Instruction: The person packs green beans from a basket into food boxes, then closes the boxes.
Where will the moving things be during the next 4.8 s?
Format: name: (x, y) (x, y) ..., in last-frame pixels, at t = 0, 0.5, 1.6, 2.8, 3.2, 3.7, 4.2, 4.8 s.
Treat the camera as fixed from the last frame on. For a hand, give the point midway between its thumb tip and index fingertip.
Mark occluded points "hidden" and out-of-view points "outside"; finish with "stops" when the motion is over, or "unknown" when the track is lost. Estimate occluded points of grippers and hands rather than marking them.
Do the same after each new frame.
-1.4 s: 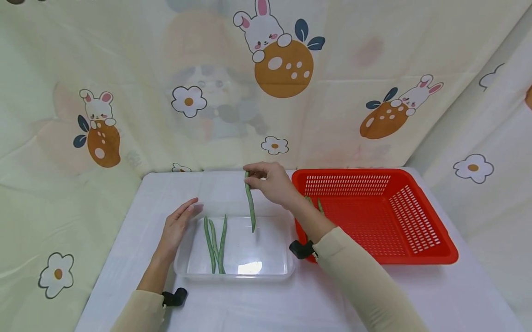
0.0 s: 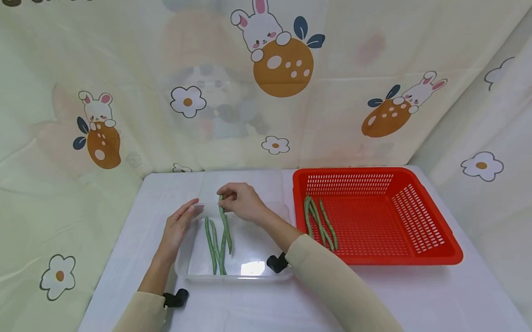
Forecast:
green bean: (227, 227) (223, 237) (239, 246) stops
right hand: (228, 199) (226, 209) (227, 221) (251, 181) (268, 176) (288, 172) (299, 173) (317, 188)

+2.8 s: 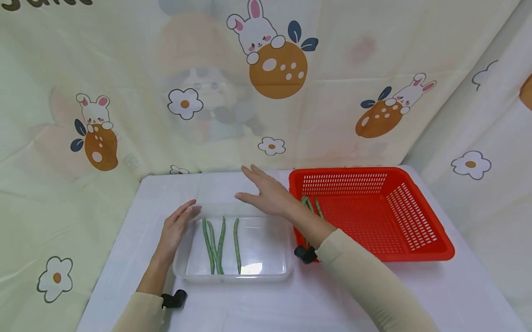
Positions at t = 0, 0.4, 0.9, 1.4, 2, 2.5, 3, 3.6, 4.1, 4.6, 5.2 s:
green bean: (324, 222) (324, 222) (324, 222) (324, 222) (324, 222) (324, 222) (321, 221) (316, 216) (310, 207) (298, 201) (271, 201)
right hand: (248, 181) (264, 176) (284, 173) (295, 173) (313, 188) (315, 193) (313, 199) (307, 192) (304, 179) (293, 172) (268, 175)

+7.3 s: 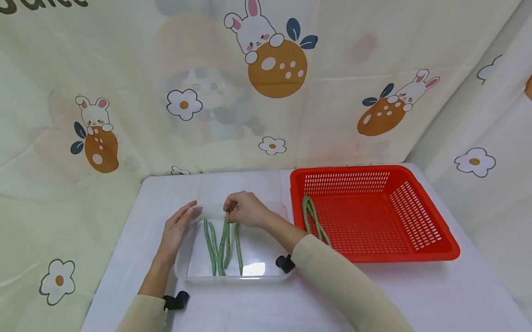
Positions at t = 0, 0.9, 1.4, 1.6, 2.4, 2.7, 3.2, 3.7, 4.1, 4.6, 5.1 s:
green bean: hidden hidden hidden hidden hidden hidden hidden hidden (305, 218) (305, 216) (307, 206)
right hand: (236, 215) (236, 228) (230, 216) (233, 205) (262, 183) (278, 179) (296, 176) (311, 189) (309, 199) (311, 197) (304, 180)

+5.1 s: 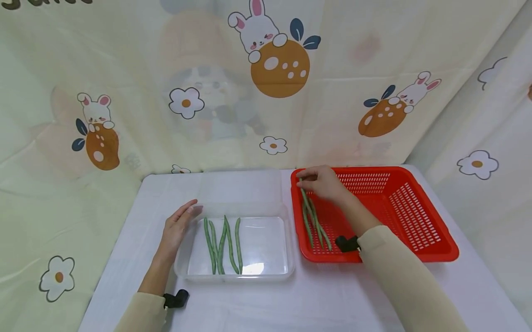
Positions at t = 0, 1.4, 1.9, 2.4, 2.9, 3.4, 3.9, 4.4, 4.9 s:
green bean: (308, 206) (248, 214) (236, 226) (224, 237) (227, 247) stops
right hand: (305, 180) (246, 184) (235, 199) (229, 210) (231, 222) (232, 224) (228, 209) (249, 188) (274, 178)

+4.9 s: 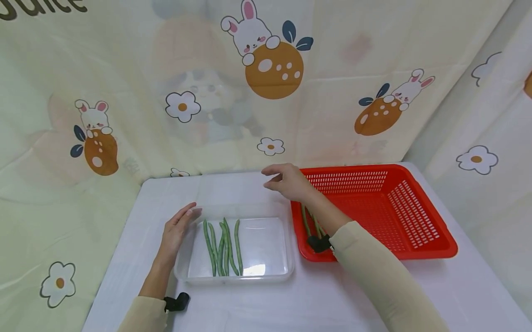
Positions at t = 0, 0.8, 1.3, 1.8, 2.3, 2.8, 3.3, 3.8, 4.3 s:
green bean: (315, 220) (315, 220) (315, 220) (315, 220) (309, 219) (307, 215) (305, 199) (287, 196) (270, 200)
right hand: (271, 179) (296, 177) (305, 184) (309, 195) (309, 194) (306, 189) (300, 173) (283, 169) (266, 173)

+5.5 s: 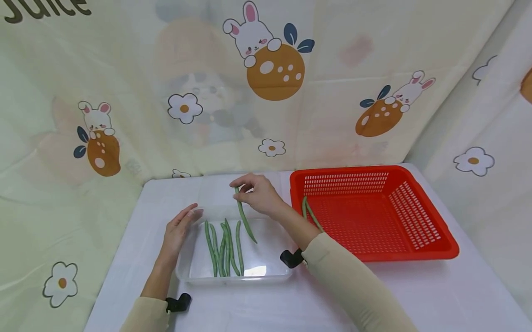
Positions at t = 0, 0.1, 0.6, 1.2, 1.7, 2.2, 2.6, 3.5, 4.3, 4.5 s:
green bean: (244, 218) (242, 218) (237, 225) (228, 237) (232, 248) stops
right hand: (241, 191) (241, 192) (236, 199) (229, 214) (235, 226) (229, 217) (236, 195) (280, 175) (305, 178) (309, 182)

